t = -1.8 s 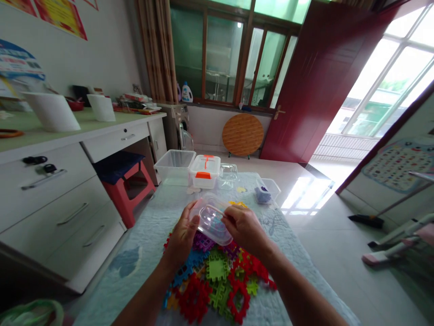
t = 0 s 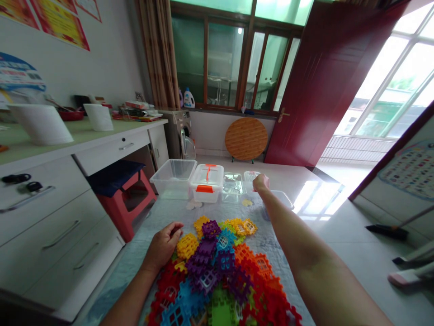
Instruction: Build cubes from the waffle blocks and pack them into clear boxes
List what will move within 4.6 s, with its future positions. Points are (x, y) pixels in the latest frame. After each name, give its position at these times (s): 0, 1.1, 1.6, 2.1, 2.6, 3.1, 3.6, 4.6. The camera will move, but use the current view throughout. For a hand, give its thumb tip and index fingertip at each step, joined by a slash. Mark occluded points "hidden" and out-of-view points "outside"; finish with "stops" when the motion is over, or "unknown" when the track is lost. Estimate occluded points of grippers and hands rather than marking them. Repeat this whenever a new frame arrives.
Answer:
open clear plastic tub: (279, 202) (279, 202) (279, 202) (279, 202) (278, 203) (279, 205) (256, 222) (223, 255)
bunch of purple waffle blocks: (267, 213) (267, 213) (267, 213) (267, 213) (272, 207) (273, 207) (255, 227) (210, 257)
left hand: (181, 230)/(184, 228) (182, 230)/(184, 228) (182, 230)/(184, 228) (182, 231)/(184, 228) (181, 231)/(183, 228) (181, 232)/(183, 228) (183, 234)/(184, 230) (204, 256)/(207, 242)

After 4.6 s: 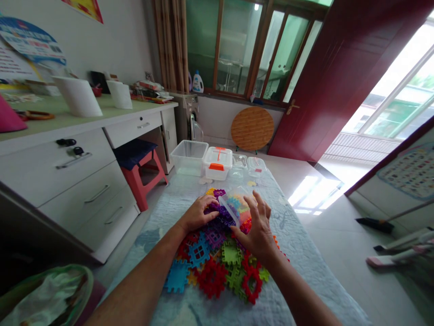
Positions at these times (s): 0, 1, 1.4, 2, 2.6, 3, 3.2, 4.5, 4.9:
open clear plastic tub: (238, 206) (272, 195) (280, 193) (277, 187) (274, 181) stops
bunch of purple waffle blocks: (222, 216) (230, 223) (230, 223) (230, 223) (230, 223) (226, 226) (226, 230) (238, 220) (239, 217)
pile of multicolored waffle blocks: (220, 251) (220, 251) (220, 251) (220, 251) (220, 251) (221, 250) (222, 252) (224, 244) (223, 240)
left hand: (218, 214)/(220, 205) (217, 206)/(218, 203) (212, 204)/(212, 203) (213, 206)/(212, 204) (215, 224)/(218, 202) (210, 259)/(217, 209) (219, 261)/(225, 211) (226, 286)/(230, 243) (229, 274)/(236, 234)

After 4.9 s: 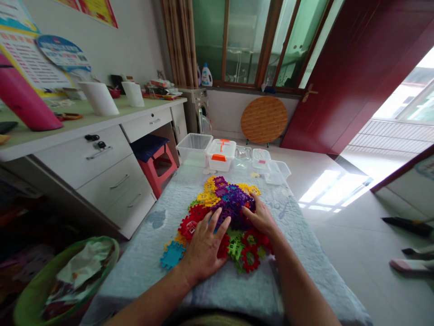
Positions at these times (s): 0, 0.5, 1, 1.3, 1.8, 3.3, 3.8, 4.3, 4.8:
bunch of purple waffle blocks: (237, 205) (231, 195) hidden hidden hidden hidden hidden hidden hidden
left hand: (222, 253)/(230, 219) (232, 246)/(239, 213) (220, 207)/(217, 180) (203, 236)/(205, 200) (200, 259)/(196, 215) unknown
right hand: (242, 208)/(246, 194) (241, 203)/(242, 192) (232, 181)/(230, 183) (236, 178)/(237, 179) (222, 191)/(223, 184) unknown

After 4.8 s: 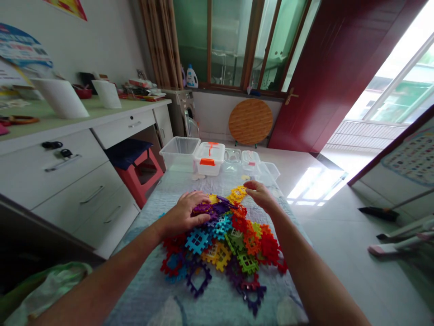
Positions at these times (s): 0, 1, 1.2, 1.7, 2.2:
left hand: (210, 217)/(211, 204) (205, 272)/(206, 230) (214, 266)/(195, 221) (197, 266)/(187, 225) (216, 263)/(201, 224)
right hand: (246, 191)/(243, 186) (224, 200)/(224, 194) (202, 213)/(202, 201) (247, 228)/(248, 205) (257, 255)/(249, 221)

